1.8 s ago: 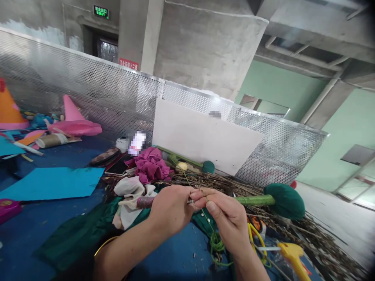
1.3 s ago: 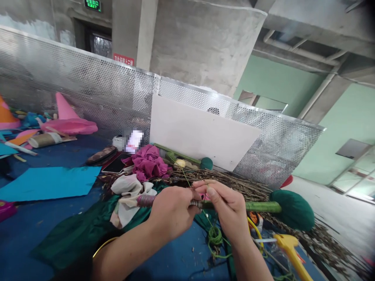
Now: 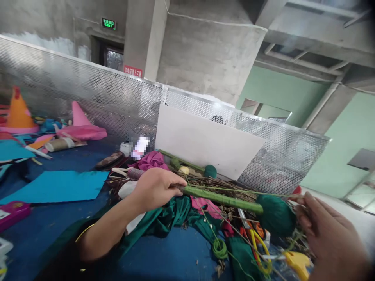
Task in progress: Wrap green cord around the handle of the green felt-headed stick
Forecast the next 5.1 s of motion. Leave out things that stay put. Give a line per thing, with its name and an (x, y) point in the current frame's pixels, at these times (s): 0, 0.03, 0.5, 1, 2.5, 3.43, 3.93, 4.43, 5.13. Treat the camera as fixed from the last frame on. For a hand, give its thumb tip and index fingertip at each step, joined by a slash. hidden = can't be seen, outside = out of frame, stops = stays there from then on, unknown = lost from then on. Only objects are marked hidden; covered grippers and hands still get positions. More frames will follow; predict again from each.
green felt-headed stick: (214, 197) (215, 197) (222, 182) (221, 172) (248, 200) (260, 215) (204, 183) (216, 185) (227, 176)
thin green cord: hidden hidden (226, 195) (201, 203) (214, 220) (220, 215) (236, 184) (220, 196) (200, 201)
left hand: (180, 190)/(187, 185) (179, 190)/(187, 186) (186, 192)/(189, 184) (195, 192)/(196, 184) (199, 211)/(203, 208) (204, 206)/(211, 208) (178, 179)/(183, 175) (182, 187)/(187, 182) (196, 194)/(200, 187)

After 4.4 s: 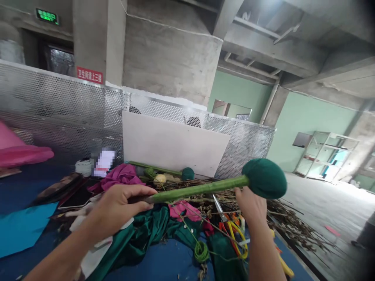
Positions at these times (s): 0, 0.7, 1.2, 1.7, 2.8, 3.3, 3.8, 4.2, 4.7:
green felt-headed stick: (187, 191) (195, 181) (196, 189) (216, 201) (226, 211) (185, 195) (191, 201) (196, 186) (194, 187)
thin green cord: (196, 200) (167, 217) (171, 216) (177, 235) (186, 231) (209, 188) (204, 191) (166, 225) (167, 224)
left hand: (150, 203)/(157, 196) (165, 208)/(170, 199) (170, 212)/(172, 202) (170, 217)/(175, 213) (176, 218)/(185, 214) (153, 201)/(160, 196) (150, 211)/(160, 206) (164, 211)/(172, 203) (167, 211)/(172, 198)
right hand: (233, 180)/(232, 177) (175, 224)/(166, 240) (178, 225)/(175, 244) (185, 204)/(177, 215) (188, 197)/(185, 210) (254, 181)/(254, 188) (241, 178)/(240, 175) (171, 212)/(167, 206) (185, 215)/(175, 240)

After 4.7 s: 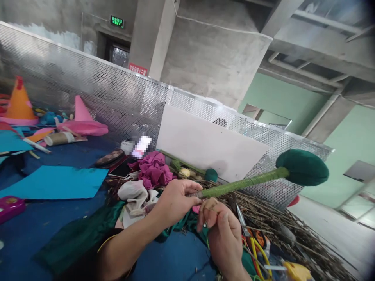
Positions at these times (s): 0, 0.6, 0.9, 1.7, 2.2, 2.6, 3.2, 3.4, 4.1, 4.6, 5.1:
green felt-headed stick: (230, 187) (229, 191) (250, 205) (262, 225) (220, 197) (218, 201) (228, 179) (228, 181) (230, 192) (256, 213) (257, 221)
thin green cord: (204, 215) (205, 208) (214, 228) (223, 231) (241, 194) (231, 200) (207, 215) (203, 207) (204, 212) (218, 231) (218, 228)
left hand: (200, 202)/(205, 192) (199, 203)/(203, 196) (202, 209)/(206, 207) (212, 214)/(216, 213) (189, 193)/(196, 190) (185, 196)/(190, 190) (202, 198)/(204, 190) (203, 201)/(205, 192) (201, 206)/(204, 198) (203, 214)/(207, 212) (204, 215)/(209, 214)
right hand: (224, 212)/(211, 232) (214, 218)/(205, 234) (221, 206)/(211, 212) (219, 195)/(213, 206) (303, 201)/(302, 216) unknown

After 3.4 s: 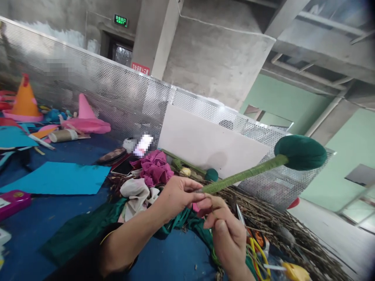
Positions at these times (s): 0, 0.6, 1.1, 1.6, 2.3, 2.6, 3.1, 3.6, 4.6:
green felt-headed stick: (230, 180) (231, 191) (256, 213) (257, 221) (219, 194) (216, 199) (230, 186) (227, 179) (254, 213)
thin green cord: (205, 205) (206, 209) (219, 228) (219, 226) (229, 193) (238, 194) (222, 201) (203, 202) (217, 224)
left hand: (205, 199)/(206, 191) (203, 204)/(205, 196) (204, 212)/(208, 210) (205, 213)/(209, 212) (193, 192)/(200, 189) (183, 189)/(190, 186) (200, 197)/(202, 190) (199, 195)/(203, 187) (200, 208)/(203, 210)
right hand: (222, 216)/(209, 228) (212, 218)/(204, 234) (222, 200)/(214, 209) (220, 193)/(214, 205) (269, 197)/(269, 212) (299, 198)/(293, 209) (242, 192)/(239, 192) (218, 212)/(206, 223) (222, 198)/(212, 205)

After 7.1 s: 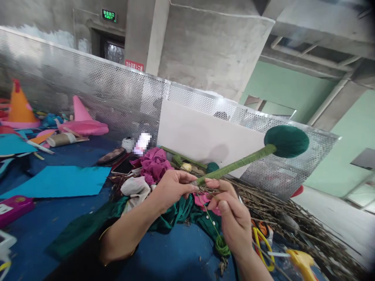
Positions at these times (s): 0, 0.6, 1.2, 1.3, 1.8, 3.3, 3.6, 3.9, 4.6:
green felt-headed stick: (223, 171) (225, 180) (249, 200) (250, 202) (255, 209) (215, 181) (225, 176) (224, 169) (227, 180)
thin green cord: (208, 205) (207, 199) (216, 219) (217, 218) (220, 219) (226, 191) (220, 204) (203, 199) (209, 199)
left hand: (202, 190)/(201, 184) (200, 195)/(201, 187) (200, 202)/(203, 205) (200, 204)/(203, 206) (209, 205)/(215, 200) (184, 185)/(188, 179) (198, 192)/(199, 185) (200, 190)/(198, 182) (207, 197)/(208, 190)
right hand: (221, 198)/(210, 212) (215, 202)/(209, 222) (217, 191)/(208, 200) (217, 189)/(208, 198) (216, 185)/(210, 196) (264, 177)/(262, 177) (238, 181)/(236, 181) (196, 199)/(196, 210) (220, 191)/(218, 211)

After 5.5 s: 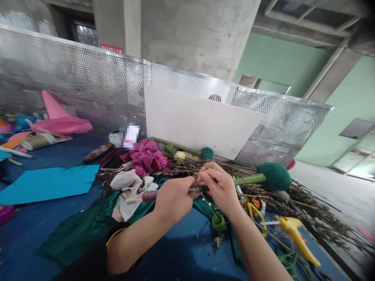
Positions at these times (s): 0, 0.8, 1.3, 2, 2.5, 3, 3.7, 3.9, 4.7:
green felt-headed stick: (238, 181) (241, 186) (195, 166) (203, 158) (201, 154) (206, 161) (208, 162) (211, 163) (218, 160)
thin green cord: (207, 203) (211, 202) (216, 161) (208, 174) (182, 186) (188, 174) (226, 185) (227, 184) (207, 186)
left hand: (193, 191)/(195, 190) (196, 189)/(201, 188) (169, 165)/(176, 162) (172, 171)/(175, 166) (180, 172)/(181, 168) (188, 179)/(188, 173) (186, 179)/(190, 173) (188, 181)/(192, 173) (184, 170)/(185, 182)
right hand: (202, 173)/(199, 185) (203, 173)/(201, 183) (264, 160)/(261, 166) (223, 165)/(221, 168) (180, 179)/(180, 180) (201, 169)/(197, 183) (203, 162)/(197, 169) (203, 164)/(197, 168) (221, 156)/(215, 159)

